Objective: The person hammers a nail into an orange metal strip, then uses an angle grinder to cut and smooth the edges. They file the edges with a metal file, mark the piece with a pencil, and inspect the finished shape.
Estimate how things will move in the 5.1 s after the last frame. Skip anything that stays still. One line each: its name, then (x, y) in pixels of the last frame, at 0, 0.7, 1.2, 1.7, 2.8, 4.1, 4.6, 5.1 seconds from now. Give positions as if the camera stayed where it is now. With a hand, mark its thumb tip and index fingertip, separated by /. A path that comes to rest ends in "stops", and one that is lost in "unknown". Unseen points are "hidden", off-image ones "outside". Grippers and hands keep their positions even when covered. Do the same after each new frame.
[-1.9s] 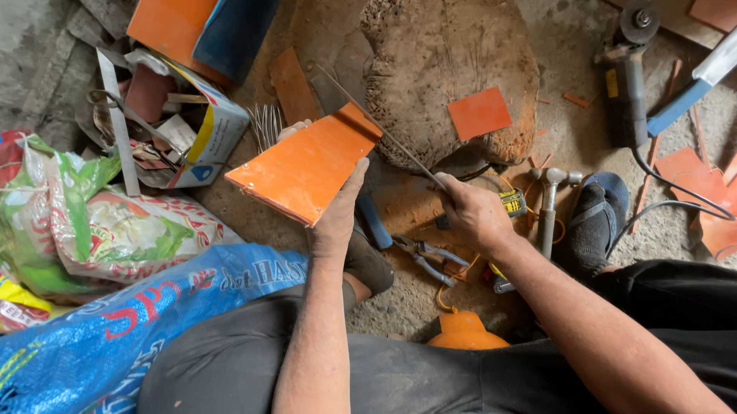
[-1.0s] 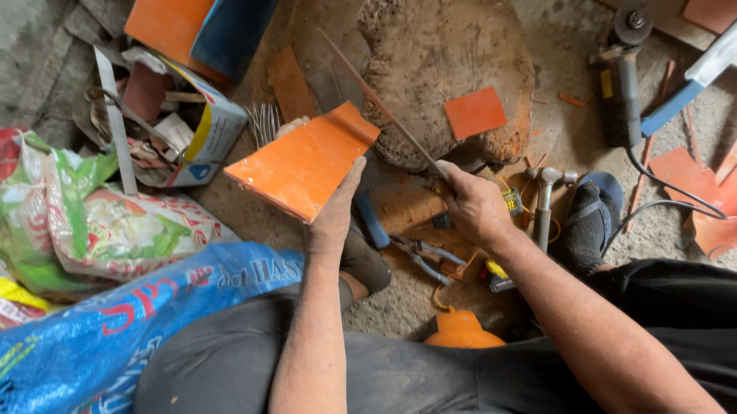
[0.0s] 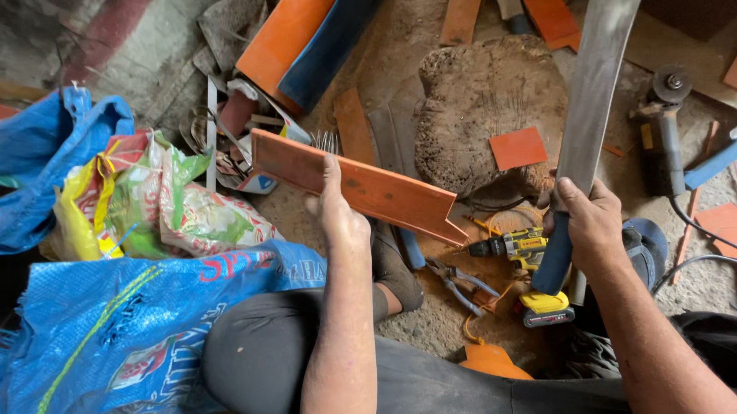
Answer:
long notched orange sheath: (357, 187) (397, 191) (425, 173) (429, 165) (395, 151) (444, 203) (508, 251) (519, 286)
long blade with blue handle: (585, 121) (675, 54) outside (711, 101) (724, 103) stops
small square orange piece: (518, 149) (518, 149) (518, 149) (518, 149) (518, 149) (527, 153) (558, 199) (546, 227)
left hand: (328, 159)/(320, 161) (350, 147)/(371, 152) (404, 125)/(431, 125) (408, 138)/(429, 137) (334, 143)/(377, 106) (426, 159)/(422, 139) (509, 211)/(502, 167) (527, 229)/(532, 195)
right hand: (561, 182)/(556, 183) (677, 154)/(697, 134) outside (684, 150)/(735, 143) (486, 251)/(474, 226) (529, 165)/(536, 139) (590, 204)/(601, 178) (577, 234)/(599, 214)

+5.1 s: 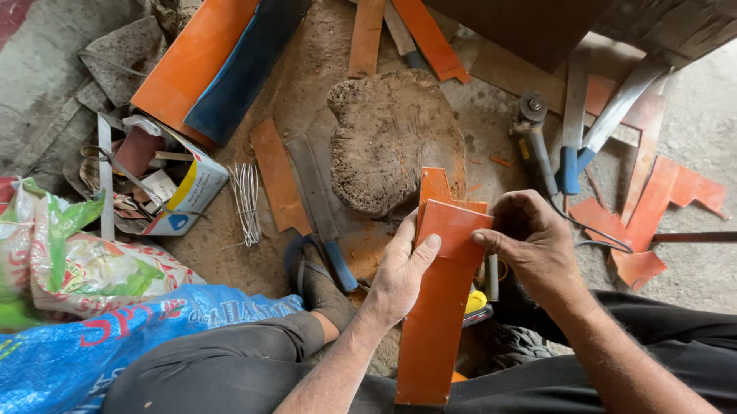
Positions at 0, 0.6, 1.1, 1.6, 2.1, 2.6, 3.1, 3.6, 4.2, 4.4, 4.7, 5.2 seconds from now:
long notched orange sheath: (438, 293) (437, 288) (442, 285) (447, 284) (447, 284) (449, 288) (448, 285) (442, 296) (448, 288) (435, 286) (425, 279) (423, 280)
small square orange piece: (453, 232) (447, 227) (448, 227) (453, 231) (453, 232) (451, 233) (446, 236) (436, 232) (453, 228) (446, 231) (438, 222) (439, 224)
left hand: (435, 236)/(436, 203) (422, 226)/(435, 203) (423, 229)/(433, 202) (432, 233)/(442, 206) (433, 232)/(444, 207) (431, 231)/(445, 211) (438, 230)/(443, 216) (426, 224)/(440, 213) (412, 216)/(444, 214) (400, 211)/(432, 213) stops
right hand: (480, 235)/(494, 214) (479, 234)/(484, 216) (480, 236)/(484, 220) (485, 235)/(485, 219) (486, 234)/(480, 220) (484, 235)/(479, 222) (476, 242)/(472, 226) (496, 223)/(463, 229) (474, 233)/(467, 222) (467, 235)/(461, 222) (457, 227)/(453, 214) (456, 228)/(452, 214)

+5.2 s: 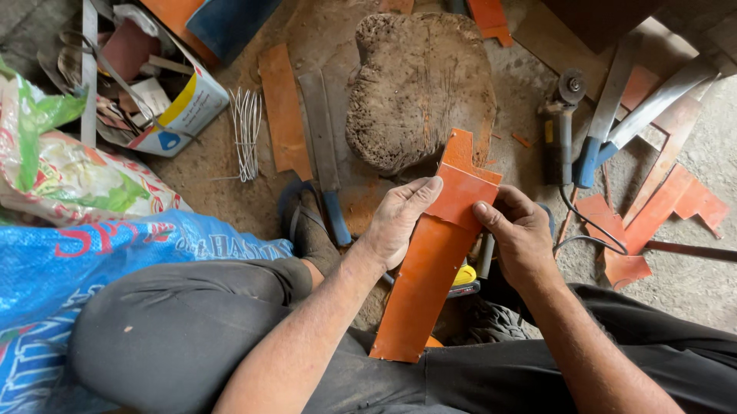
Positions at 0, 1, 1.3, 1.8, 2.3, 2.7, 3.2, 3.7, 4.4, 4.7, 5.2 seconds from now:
long notched orange sheath: (433, 253) (443, 242) (311, 156) (321, 146) (349, 179) (362, 188) (390, 219) (390, 216) (403, 232) (432, 224) (450, 236)
small square orange piece: (463, 198) (460, 196) (282, 120) (309, 109) (332, 125) (342, 127) (363, 141) (372, 150) (388, 154) (433, 167) (462, 183)
yellow pencil: hidden hidden (432, 207) hidden hidden hidden hidden hidden (463, 154) (687, 200) (668, 249)
left hand: (428, 182)/(454, 186) (456, 197)/(458, 182) (290, 129)/(276, 122) (301, 118)/(296, 114) (327, 120)/(329, 108) (334, 127)/(337, 112) (350, 139)/(361, 121) (356, 148)/(372, 135) (375, 153)/(389, 137) (432, 164)/(435, 150) (462, 179)/(460, 170)
right hand: (480, 206)/(477, 190) (483, 206)/(479, 191) (509, 181)/(504, 177) (420, 216)/(424, 219) (408, 224)/(411, 220) (382, 229)/(381, 221) (391, 193)/(363, 196) (393, 199)/(368, 207) (440, 162)/(436, 181) (641, 168)/(594, 172) (603, 212)/(590, 214)

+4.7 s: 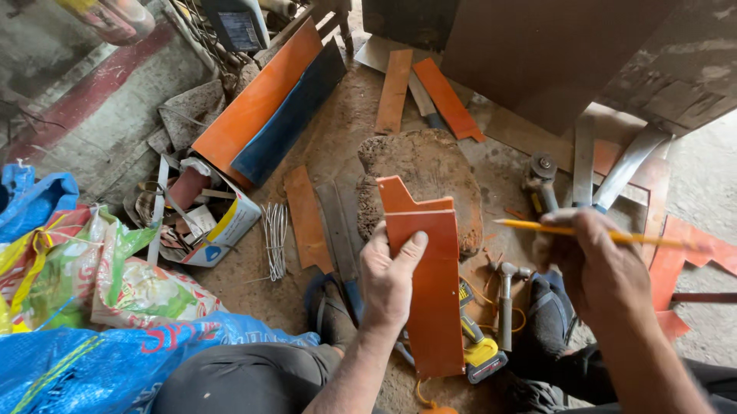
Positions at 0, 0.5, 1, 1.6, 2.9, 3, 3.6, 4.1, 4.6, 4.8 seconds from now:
long notched orange sheath: (428, 279) (449, 290) (439, 306) (448, 312) (457, 319) (459, 319) (456, 311) (468, 311) (463, 309) (457, 301)
small square orange piece: (421, 236) (450, 246) (450, 249) (468, 256) (466, 271) (465, 270) (466, 270) (478, 278) (469, 275) (461, 267)
yellow pencil: (601, 235) (613, 275) (502, 244) (507, 244) (513, 256) (512, 255) (637, 253) (577, 290) (596, 288) (632, 283)
left hand: (419, 234)/(421, 223) (449, 243)/(447, 237) (447, 247)/(449, 238) (444, 251)/(456, 246) (466, 265)/(466, 250) (468, 265)/(467, 251) (469, 267)/(466, 258) (482, 277)/(477, 271) (474, 271)/(470, 262) (466, 266)/(462, 255)
right hand: (579, 217)/(548, 224) (568, 255)/(560, 259) (488, 258)/(482, 252) (487, 264)/(482, 251) (485, 274)/(477, 263) (484, 274)/(476, 264) (611, 247)/(577, 244) (524, 278)/(521, 269) (540, 275)/(538, 266) (569, 266)/(568, 263)

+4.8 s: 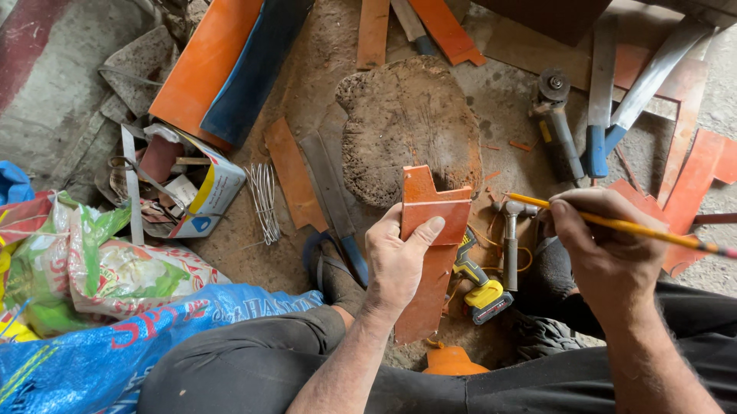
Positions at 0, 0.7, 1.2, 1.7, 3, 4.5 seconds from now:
long notched orange sheath: (433, 259) (442, 260) (444, 260) (432, 255) (453, 254) (452, 256)
small square orange piece: (435, 222) (450, 226) (451, 228) (434, 220) (424, 219) (422, 221)
yellow pencil: (620, 225) (540, 250) (541, 247) (594, 227) (576, 275) (568, 276)
left hand: (440, 220)/(437, 208) (452, 224)/(449, 215) (454, 225)/(452, 215) (437, 217)/(434, 205) (410, 213)/(415, 195) (408, 213)/(413, 197)
right hand: (554, 208)/(552, 206) (492, 232)/(490, 221) (489, 229)/(488, 220) (544, 206)/(539, 199) (490, 241)/(490, 230) (485, 240)/(483, 227)

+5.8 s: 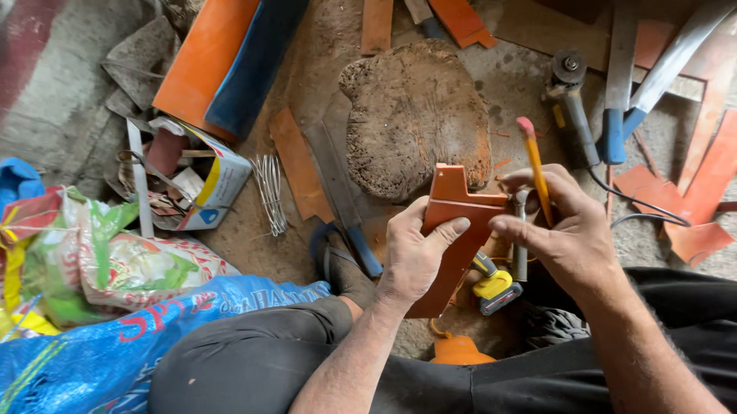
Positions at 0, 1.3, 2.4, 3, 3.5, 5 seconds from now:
long notched orange sheath: (454, 247) (388, 236) (396, 238) (399, 242) (400, 242) (392, 238)
small square orange piece: (463, 221) (460, 226) (478, 249) (480, 249) (482, 250) (475, 248)
yellow pencil: (538, 173) (641, 155) (545, 183) (534, 193) (537, 195) (543, 191)
left hand: (464, 221)/(462, 207) (444, 230)/(435, 227) (454, 238)/(454, 239) (457, 242)/(457, 225) (470, 254)/(458, 217) (456, 244)/(454, 222)
right hand: (501, 218)/(511, 182) (606, 162)/(585, 175) (504, 213)/(507, 213) stops

